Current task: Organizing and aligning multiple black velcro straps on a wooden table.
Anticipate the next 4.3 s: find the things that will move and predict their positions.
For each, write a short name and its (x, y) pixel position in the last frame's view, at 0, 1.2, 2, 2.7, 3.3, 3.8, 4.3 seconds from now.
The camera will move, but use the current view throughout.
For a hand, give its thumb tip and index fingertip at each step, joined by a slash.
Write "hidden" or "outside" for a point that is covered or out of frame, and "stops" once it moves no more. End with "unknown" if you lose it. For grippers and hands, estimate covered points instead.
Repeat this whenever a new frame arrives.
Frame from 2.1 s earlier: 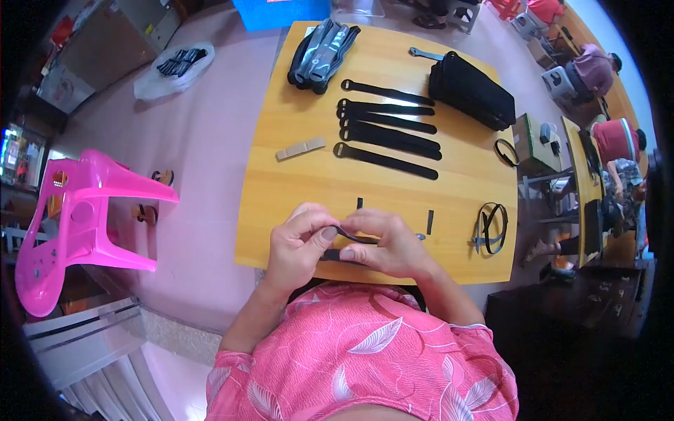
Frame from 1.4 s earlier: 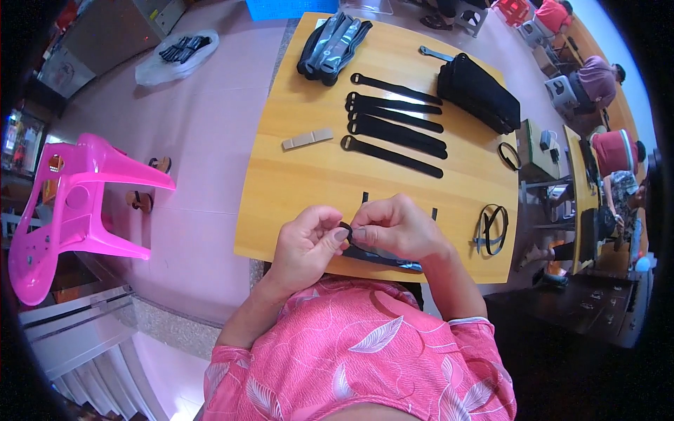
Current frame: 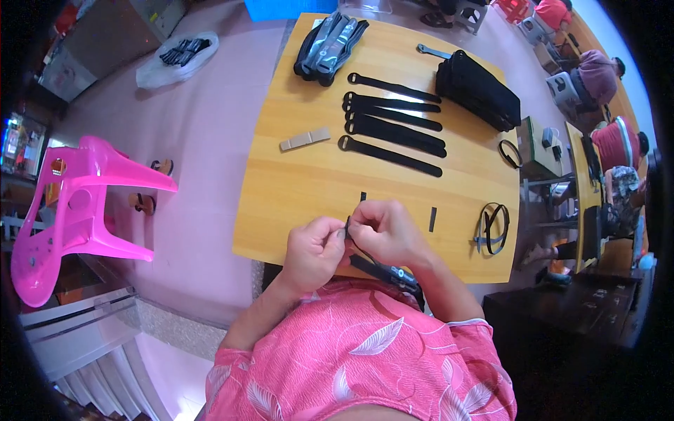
black velcro strap: (374, 262) (382, 266) (362, 194) (401, 199) (364, 198) (508, 8) (462, 166)
black velcro strap: (374, 263) (382, 267) (366, 197) (402, 203) (345, 204) (325, 260) (315, 285)
black velcro strap: (371, 270) (374, 278) (369, 230) (369, 240) stops
black velcro strap: (371, 270) (374, 278) (369, 230) (369, 240) stops
left hand: (340, 233)/(346, 235) (348, 232)/(355, 240) (239, 190)/(277, 196) (338, 237)/(337, 233) (352, 231)/(344, 220) (281, 295)/(273, 282) (249, 292)/(251, 258)
right hand: (352, 232)/(354, 240) (378, 237)/(381, 246) (347, 270)/(346, 237) (376, 270)/(390, 221) (369, 201)/(364, 195) (528, 4)/(519, 6) (465, 134)/(469, 144)

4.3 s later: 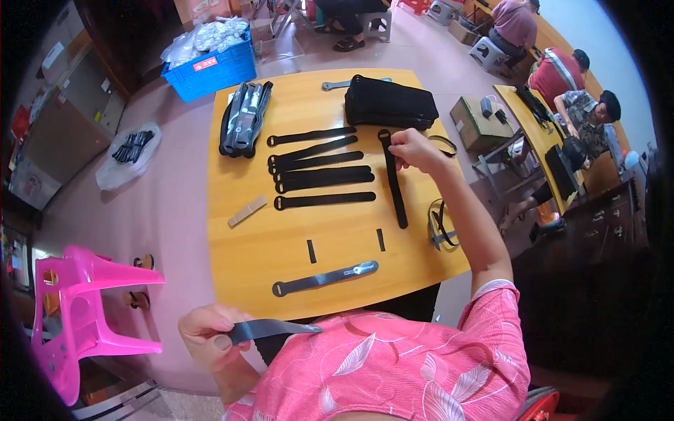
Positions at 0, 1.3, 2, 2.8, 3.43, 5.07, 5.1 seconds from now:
black velcro strap: (269, 328) (298, 238) (325, 216) stops
black velcro strap: (326, 278) (326, 278) (326, 278) (313, 283) (299, 286) (368, 275) (367, 275)
black velcro strap: (326, 278) (326, 278) (326, 278) (313, 283) (299, 286) (368, 275) (367, 275)
left hand: (228, 346)/(221, 320) (247, 233)/(248, 228) (282, 223)/(277, 221) (287, 303)/(280, 285) (292, 287)/(293, 282) (314, 303)/(314, 297) (314, 304)/(314, 298)
right hand: (387, 151)/(393, 159) (348, 244)/(342, 244) (368, 209)/(369, 205) (333, 289)/(328, 280) (315, 295)/(309, 287) (326, 299)/(330, 298) (326, 300)/(330, 300)

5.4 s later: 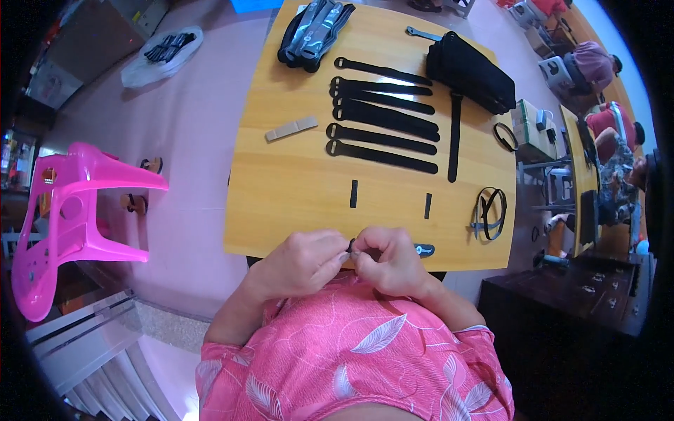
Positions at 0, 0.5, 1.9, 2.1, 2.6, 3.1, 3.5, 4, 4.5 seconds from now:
black velcro strap: (416, 249) (412, 242) (400, 228) (398, 235) (401, 232) (393, 235) (407, 242) (458, 213) (355, 212)
black velcro strap: (416, 249) (412, 242) (401, 229) (399, 237) (402, 234) (390, 237) (409, 244) (472, 221) (345, 198)
left hand: (340, 261)/(338, 254) (341, 256)/(343, 254) (357, 260)/(358, 260) (340, 251)/(332, 251) (355, 276)/(345, 274) (356, 237)/(359, 244) (401, 263)/(390, 264) (457, 272)/(456, 282) (365, 260)/(364, 244)
right hand: (356, 260)/(353, 255) (354, 259)/(355, 258) (373, 257)/(369, 254) (381, 271)/(380, 278) (372, 267)/(377, 269) (409, 259)/(408, 264) (418, 272)/(420, 276) (475, 301)/(482, 262) (371, 261)/(357, 224)

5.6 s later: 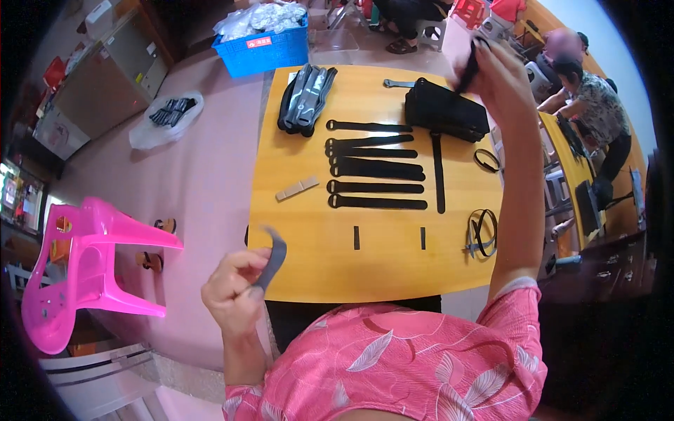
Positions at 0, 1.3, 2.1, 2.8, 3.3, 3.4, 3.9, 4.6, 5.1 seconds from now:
black velcro strap: (469, 68) (430, 259) (406, 287) (365, 265) (372, 254) (373, 250) (383, 235) stops
black velcro strap: (273, 263) (289, 177) stops
left hand: (259, 288)/(252, 297) (248, 204)/(250, 201) (374, 270)/(379, 254) (331, 265)/(330, 249) (332, 256)/(333, 245) (334, 247)/(334, 242) (338, 229)/(335, 228) stops
right hand: (482, 45)/(464, 45) (424, 223)/(421, 229) (381, 265)/(379, 274) (404, 279)/(399, 272) (420, 266)/(412, 260) (425, 256)/(416, 253) (438, 231)/(436, 229) (442, 223)/(443, 222) (441, 223)/(442, 224)

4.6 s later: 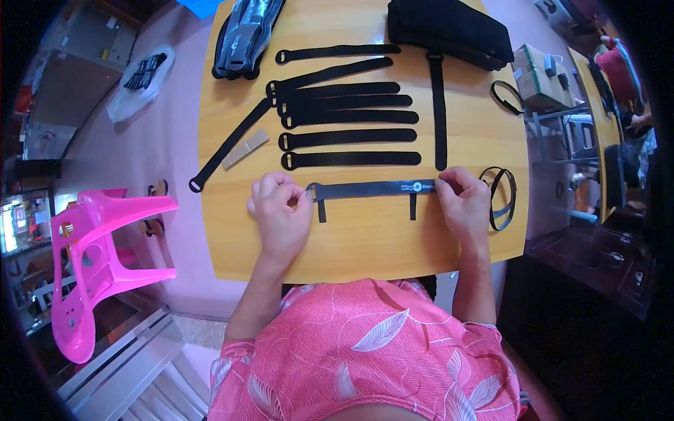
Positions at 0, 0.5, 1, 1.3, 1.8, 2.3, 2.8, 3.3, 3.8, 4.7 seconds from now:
black velcro strap: (231, 142) (231, 142) (231, 142) (231, 142) (231, 142) (231, 142) (243, 139) (219, 140) (142, 188) (354, 230)
left hand: (304, 194)/(300, 197) (305, 193)/(301, 197) (303, 193)/(297, 199) (305, 192)/(300, 197) (331, 219)/(328, 197) (303, 205)/(298, 186) (205, 178)/(194, 168) (166, 175)/(170, 177) (125, 259)/(128, 254) (286, 245)/(283, 236)
right hand: (441, 181)/(443, 179) (440, 179)/(442, 180) (439, 178)/(441, 180) (442, 180)/(444, 181) (409, 202)/(408, 186) (434, 193)/(439, 175) (280, 123)/(283, 88) (282, 122)/(285, 90) (277, 115)/(282, 89) (442, 226)/(425, 221)

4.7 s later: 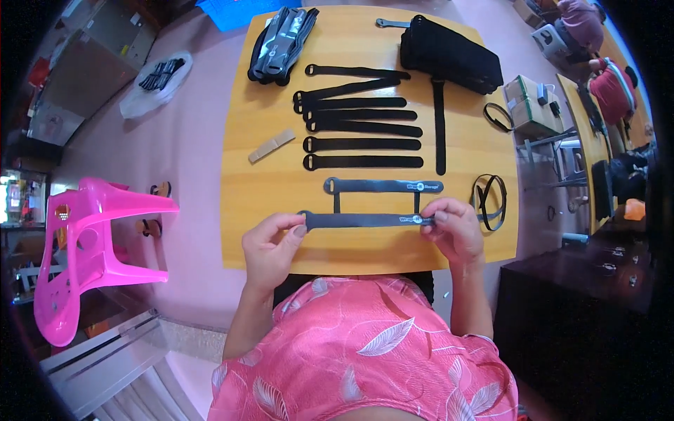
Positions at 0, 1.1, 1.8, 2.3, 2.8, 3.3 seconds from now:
black velcro strap: (366, 220) (384, 197) stops
left hand: (303, 231)/(301, 222) (327, 201)/(325, 200) stops
right hand: (443, 216)/(429, 212) (447, 196)/(443, 195) stops

